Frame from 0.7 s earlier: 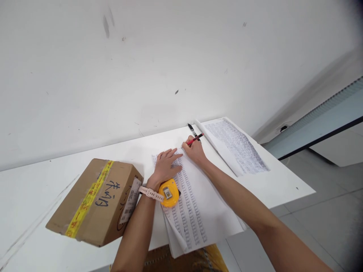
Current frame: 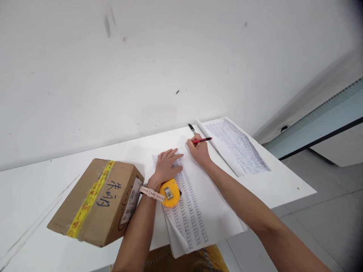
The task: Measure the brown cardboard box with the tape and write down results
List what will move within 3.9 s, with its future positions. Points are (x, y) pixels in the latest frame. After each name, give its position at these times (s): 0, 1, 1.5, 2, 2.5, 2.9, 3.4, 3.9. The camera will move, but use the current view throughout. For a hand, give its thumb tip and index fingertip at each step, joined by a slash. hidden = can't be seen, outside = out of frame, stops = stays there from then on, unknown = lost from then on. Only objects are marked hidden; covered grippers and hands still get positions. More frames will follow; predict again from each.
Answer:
yellow tape measure: (170, 193) (168, 194) outside outside outside outside (101, 240) (145, 252)
red pen: (201, 141) (192, 154) stops
brown cardboard box: (98, 200) (98, 200) (98, 200) (98, 200) (98, 200) (98, 207) (96, 219) (102, 235)
left hand: (181, 167)/(183, 156) (179, 208)/(167, 185) outside unknown
right hand: (189, 140)/(192, 143) (209, 137)/(199, 128) outside (205, 202)/(205, 195) (106, 157)/(112, 162) (110, 167)/(111, 169) (103, 169)/(113, 171) (92, 177)/(110, 181)

